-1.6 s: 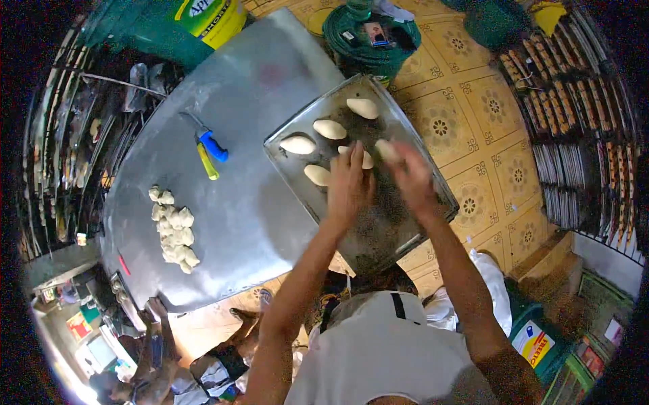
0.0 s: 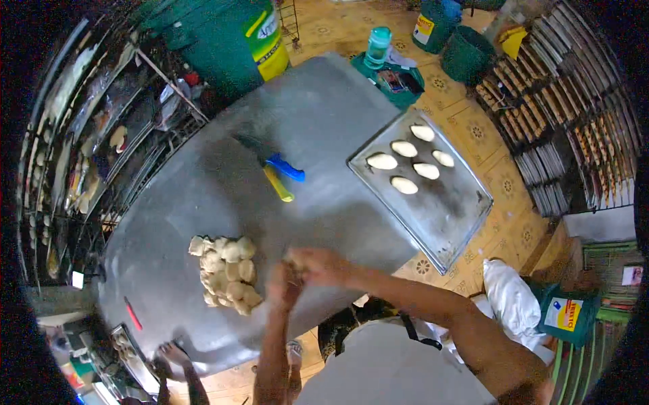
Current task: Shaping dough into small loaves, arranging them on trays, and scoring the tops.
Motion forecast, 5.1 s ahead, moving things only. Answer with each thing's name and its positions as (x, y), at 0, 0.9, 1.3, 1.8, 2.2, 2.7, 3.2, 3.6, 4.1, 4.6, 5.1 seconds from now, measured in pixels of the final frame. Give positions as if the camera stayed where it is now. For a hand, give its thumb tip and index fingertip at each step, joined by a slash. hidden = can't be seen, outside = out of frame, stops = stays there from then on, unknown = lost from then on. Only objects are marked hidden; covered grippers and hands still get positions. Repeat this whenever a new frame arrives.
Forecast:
small oval dough loaf: (301, 267) hidden hidden (354, 229) (357, 222) hidden hidden hidden hidden hidden hidden
left hand: (283, 271)/(274, 263) (286, 266)/(272, 260) (282, 257)/(271, 246) (280, 261)/(266, 254) (283, 263)/(268, 254) (287, 267)/(274, 260) (287, 269)/(274, 261) (286, 267)/(274, 256) (289, 253)/(275, 243) (284, 236)/(269, 229) (283, 230)/(271, 228)
right hand: (306, 267)/(301, 245) (331, 241)/(332, 231) (337, 222)/(335, 213) (334, 232)/(329, 225) (332, 220)/(329, 213) (341, 236)/(334, 230) (344, 234)/(339, 227) (341, 227)/(336, 219) (338, 221)/(336, 215) (329, 217)/(328, 210) (319, 211)/(317, 203)

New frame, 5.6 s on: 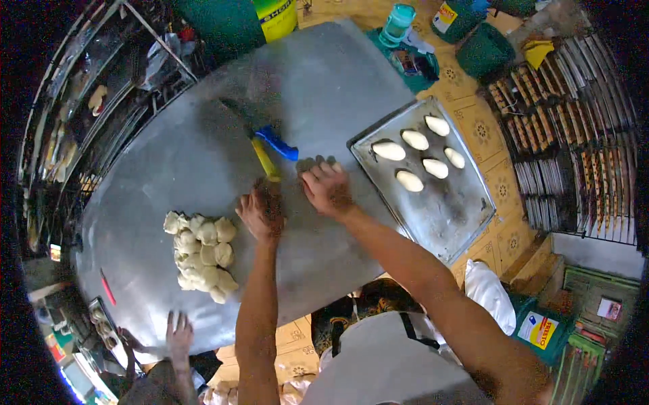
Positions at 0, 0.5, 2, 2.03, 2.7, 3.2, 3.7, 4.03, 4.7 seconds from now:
small oval dough loaf: hidden hidden hidden hidden (208, 280) (298, 287) hidden hidden hidden
small oval dough loaf: hidden hidden hidden hidden hidden (319, 249) (345, 238) (359, 232) hidden
left hand: (274, 200)/(262, 188) (290, 196)/(277, 183) (419, 238)/(415, 222) (408, 244)/(401, 229) (212, 287)/(204, 283) (297, 289)/(290, 283) (277, 271)/(264, 259) (266, 250)/(252, 239) (275, 261)/(263, 249)
right hand: (308, 188)/(308, 179) (311, 182)/(313, 168) (440, 221)/(441, 203) (431, 226)/(431, 208) (343, 231)/(339, 213) (321, 270)/(314, 253) (344, 257)/(338, 245) (328, 238)/(328, 227) (350, 230)/(347, 222)

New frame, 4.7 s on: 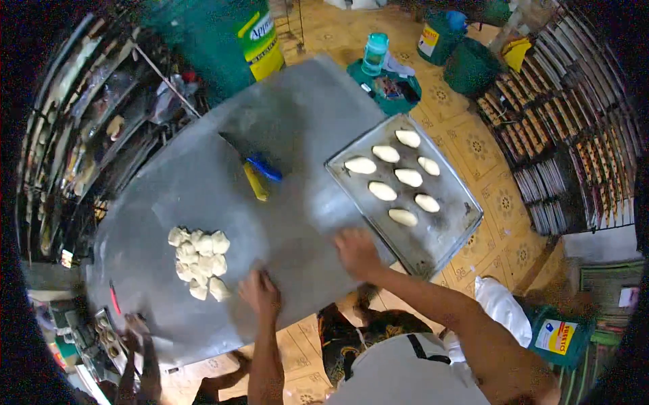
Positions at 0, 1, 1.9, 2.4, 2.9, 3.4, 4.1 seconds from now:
left hand: (264, 270)/(254, 259) (255, 254)/(241, 243) (258, 247)/(247, 240) (270, 253)/(260, 247) (277, 243)/(264, 231) (279, 227)/(269, 217) (278, 270)/(272, 266)
right hand: (333, 241)/(331, 233) (318, 228)/(312, 221) (310, 225)/(308, 219) (315, 230)/(313, 224) (313, 227)/(311, 219) (304, 213)/(306, 204) (348, 225)/(343, 212)

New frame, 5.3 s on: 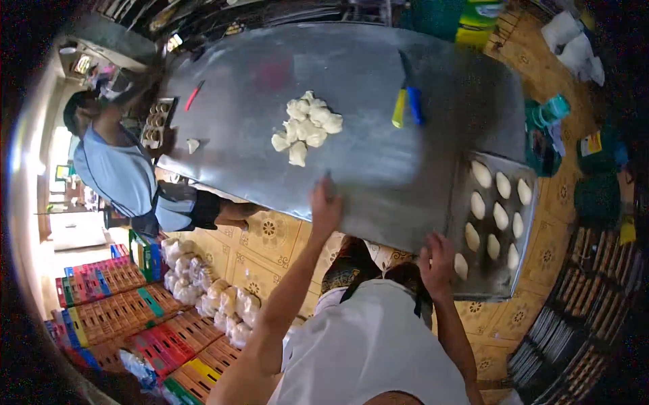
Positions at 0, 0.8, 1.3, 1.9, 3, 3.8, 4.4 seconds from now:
small oval dough loaf: hidden (324, 178) hidden hidden hidden (448, 166) hidden
left hand: (340, 195)/(329, 178) (325, 198)/(320, 191) (349, 172)/(347, 155) (341, 171)/(342, 158) (347, 160)/(344, 147) (357, 148)/(350, 134) (359, 158)/(354, 148)
right hand: (428, 249)/(438, 234) (375, 203)/(382, 184) (408, 216)/(416, 204) (395, 205)/(400, 192) (417, 186)/(420, 174) (418, 168)/(420, 159) (401, 176)/(406, 172)

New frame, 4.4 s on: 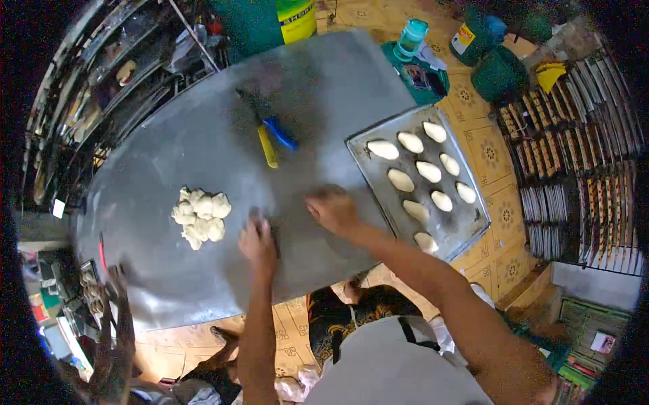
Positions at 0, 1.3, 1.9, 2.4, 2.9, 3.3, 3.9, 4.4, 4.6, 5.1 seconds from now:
small oval dough loaf: hidden hidden (289, 256) (462, 229) (461, 230) (458, 221) stops
small oval dough loaf: hidden hidden (389, 211) (461, 238) (472, 219) stops
yellow-handled knife: (266, 142) (266, 142) (266, 142) (266, 142) (266, 142) (266, 142) (324, 166) (412, 166) (392, 147) (407, 166)
left hand: (263, 217)/(253, 211) (270, 184)/(260, 171) (286, 261)/(274, 250) (455, 241)/(447, 231) (452, 246)/(454, 235) (353, 230)/(350, 221) (310, 209)/(307, 198) (380, 161)/(375, 143) (382, 160)/(376, 143) (386, 156)/(381, 144)
right hand: (311, 206)/(312, 198) (300, 174)/(303, 163) (394, 223)/(391, 202) (468, 243)/(471, 225) (473, 228)/(475, 214) (353, 200)/(348, 188) (328, 185)/(328, 161) (414, 172)/(413, 154) (403, 159)/(396, 142) (413, 172)/(403, 152)

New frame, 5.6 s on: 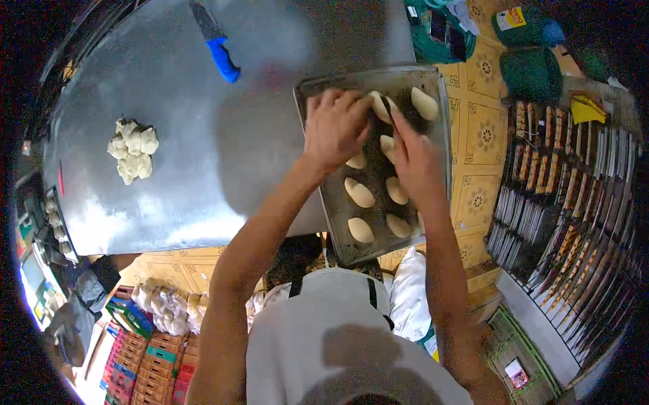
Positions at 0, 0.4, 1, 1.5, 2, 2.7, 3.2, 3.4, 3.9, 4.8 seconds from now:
yellow-handled knife: (390, 111) (390, 106) (431, 114) (431, 104) (439, 151) (372, 173) (365, 156) (400, 169) (401, 147) (441, 173)
left hand: (362, 121)/(362, 100) (379, 118)/(379, 99) (405, 115)/(404, 99) (420, 115)/(418, 98) (413, 119)/(417, 98) (343, 157)/(344, 138) (359, 169)/(361, 145) (368, 166)/(370, 141) (390, 160)/(392, 143) (418, 159)/(423, 143)
right hand: (395, 141)/(394, 114) (403, 137)/(401, 110) (429, 138)/(426, 115) (439, 130)/(435, 104) (442, 170)/(442, 148) (369, 198)/(367, 168) (376, 186)/(374, 158) (398, 190)/(398, 162) (410, 185)/(409, 159) (436, 193)/(436, 168)

